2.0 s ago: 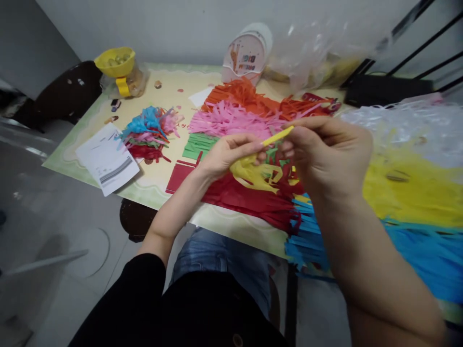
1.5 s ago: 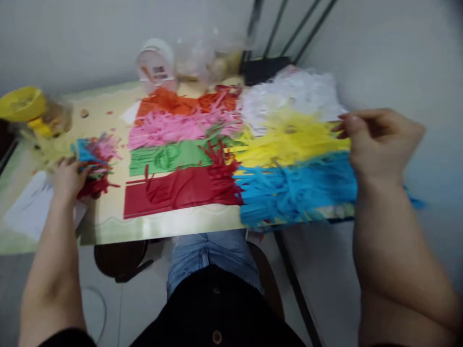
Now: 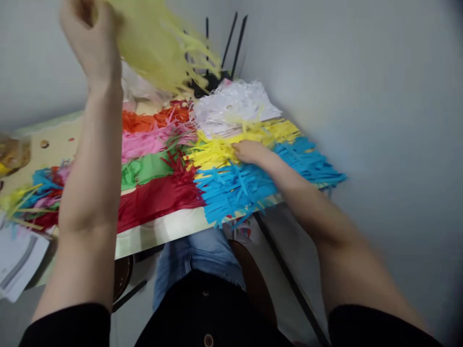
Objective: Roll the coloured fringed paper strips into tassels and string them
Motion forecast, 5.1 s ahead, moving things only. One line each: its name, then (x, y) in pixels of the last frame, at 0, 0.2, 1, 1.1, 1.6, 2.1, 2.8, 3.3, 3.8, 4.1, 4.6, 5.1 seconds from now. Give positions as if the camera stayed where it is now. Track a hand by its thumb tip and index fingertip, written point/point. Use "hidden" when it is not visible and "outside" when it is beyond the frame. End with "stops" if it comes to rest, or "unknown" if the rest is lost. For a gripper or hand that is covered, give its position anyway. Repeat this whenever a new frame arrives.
yellow fringed paper sheet: (156, 43) (128, 85) (120, 158) (123, 158) (127, 178) (134, 187) (127, 178) (121, 179) (129, 177) (124, 176) (124, 179) (124, 180)
left hand: (106, 19)/(93, 24) (94, 106)/(92, 98) (120, 175)/(116, 170) (118, 173)/(112, 165) (105, 176)/(109, 174) (125, 199)/(121, 184) (116, 186)/(109, 186) (90, 180)/(105, 188) (120, 184)/(114, 184) (106, 183)/(109, 178) (107, 189)/(101, 194) (106, 187)/(113, 182)
right hand: (236, 152)/(235, 152) (208, 146)/(207, 149) (135, 164)/(144, 156) (142, 162)/(150, 156) (145, 162)/(146, 156) (147, 176)/(160, 182) (142, 174)/(153, 169) (149, 162)/(153, 170) (148, 171)/(153, 169) (142, 171)/(145, 164) (143, 176)/(141, 165) (142, 174)/(143, 169)

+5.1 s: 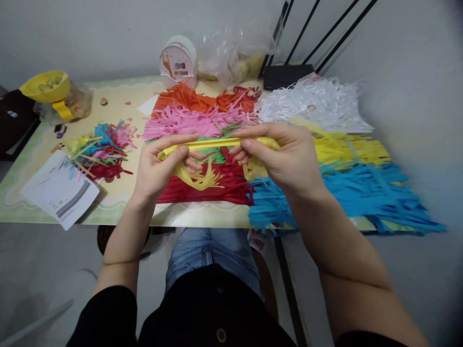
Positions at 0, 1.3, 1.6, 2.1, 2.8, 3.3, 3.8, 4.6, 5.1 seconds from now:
yellow fringed paper sheet: (213, 144) (213, 139) (206, 133) (206, 119) (197, 143) (199, 145) (206, 154) (202, 160) (202, 163)
left hand: (193, 146)/(192, 144) (205, 136)/(205, 132) (204, 133)/(202, 130) (190, 106)/(191, 108) (181, 117)/(177, 118) (183, 119)/(180, 121) (210, 134)/(206, 135) (207, 136)/(199, 137) (204, 144)/(205, 145)
right hand: (235, 142)/(232, 138) (210, 143)/(214, 149) (205, 137)/(203, 137) (216, 113)/(213, 116) (262, 140)/(259, 140) (272, 126)/(271, 127) (205, 135)/(207, 132) (200, 134)/(204, 137) (199, 148)/(202, 142)

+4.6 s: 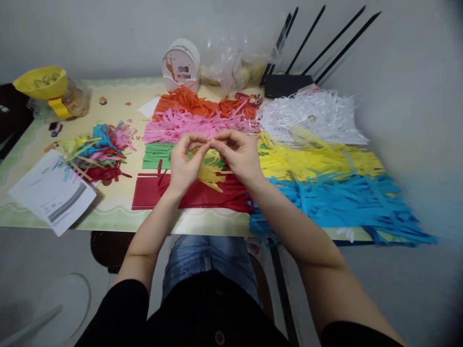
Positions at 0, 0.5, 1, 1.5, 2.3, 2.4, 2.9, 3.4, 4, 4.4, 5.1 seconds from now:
yellow fringed paper sheet: (209, 169) (212, 171) (196, 167) (71, 142) (96, 150) stops
left hand: (214, 143)/(205, 143) (212, 152)/(211, 152) (197, 142)/(204, 152) (70, 134)/(63, 134) (128, 165)/(140, 147) (145, 164)/(158, 150) (200, 195)/(196, 178) (199, 197)/(197, 180) (326, 193)/(326, 170) (313, 195)/(307, 171) (313, 195)/(310, 180)
right hand: (208, 142)/(210, 144) (207, 156)/(208, 150) (188, 138)/(200, 129) (216, 143)/(215, 139) (342, 168)/(333, 165) (332, 166)/(324, 162) (304, 185)/(289, 173) (371, 176)/(359, 163) (326, 193)/(319, 178) (318, 163)/(314, 151) (349, 190)/(341, 177)

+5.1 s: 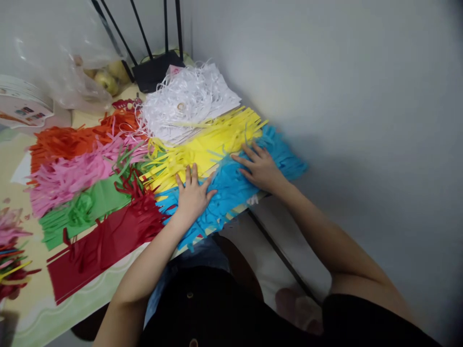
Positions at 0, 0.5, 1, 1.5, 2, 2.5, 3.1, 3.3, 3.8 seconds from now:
stack of yellow fringed paper: (204, 148) (204, 148) (209, 150) (206, 157) (205, 158) (211, 159) (211, 156) (212, 157) (204, 156)
left hand: (216, 190)/(211, 174) (215, 190)/(213, 172) (199, 161)/(195, 152) (198, 175)/(192, 163) (197, 175)/(196, 177) (193, 162)/(191, 160) (194, 180)/(196, 166) (199, 185)/(202, 171) (167, 167)/(169, 163)
right hand: (239, 168)/(233, 157) (247, 168)/(243, 166) (214, 142)/(203, 139) (216, 143)/(214, 134) (219, 144)/(219, 136) (218, 145)/(218, 136) (219, 144)/(219, 136) (219, 143)/(219, 135) (229, 123)/(220, 114)

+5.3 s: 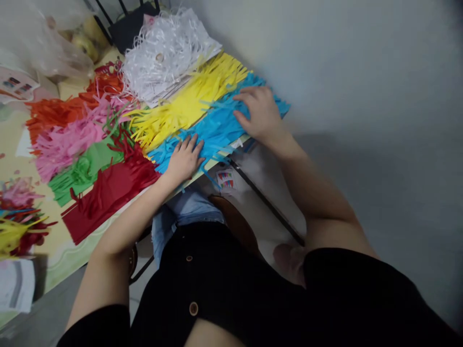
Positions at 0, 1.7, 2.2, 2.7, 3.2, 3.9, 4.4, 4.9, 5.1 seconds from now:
stack of yellow fringed paper: (188, 104) (188, 104) (188, 104) (184, 106) (184, 97) (173, 90) (163, 83) (170, 96) (179, 102)
left hand: (204, 158)/(202, 141) (57, 229)/(50, 220) (6, 186)/(10, 184) (169, 125)/(169, 115) (187, 118)/(187, 115) (185, 104)/(188, 106) (155, 126)/(158, 124) (145, 132)/(149, 137) (159, 140)/(160, 140)
right hand: (234, 112)/(230, 99) (151, 182)/(145, 172) (182, 79)/(182, 74) (204, 83)/(198, 72) (213, 122)/(209, 120) (185, 62)/(186, 67) (194, 66)/(194, 73) (198, 86)/(198, 91) (201, 104)/(195, 98)

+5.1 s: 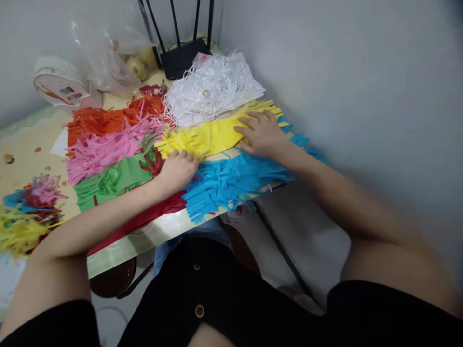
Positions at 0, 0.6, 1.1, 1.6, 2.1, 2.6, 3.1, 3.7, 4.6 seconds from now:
stack of yellow fringed paper: (218, 134) (222, 138) (222, 138) (222, 138) (218, 142) (218, 135) (207, 138) (222, 146) (222, 146)
small white paper scrap: hidden hidden hidden (261, 199) hidden hidden hidden (291, 185) (224, 76)
left hand: (193, 169)/(192, 166) (212, 197)/(216, 187) (178, 204)/(166, 185) (163, 213)/(154, 197) (146, 187)/(149, 172) (150, 185)/(150, 169) (148, 184)/(148, 170) (261, 194)/(255, 166) (194, 145)/(196, 145)
right hand: (240, 141)/(234, 132) (238, 179)/(231, 172) (224, 194)/(210, 180) (172, 207)/(162, 194) (179, 163)/(174, 138) (189, 133)/(192, 128) (181, 151)/(182, 134) (299, 179)/(288, 187) (222, 76)/(223, 80)

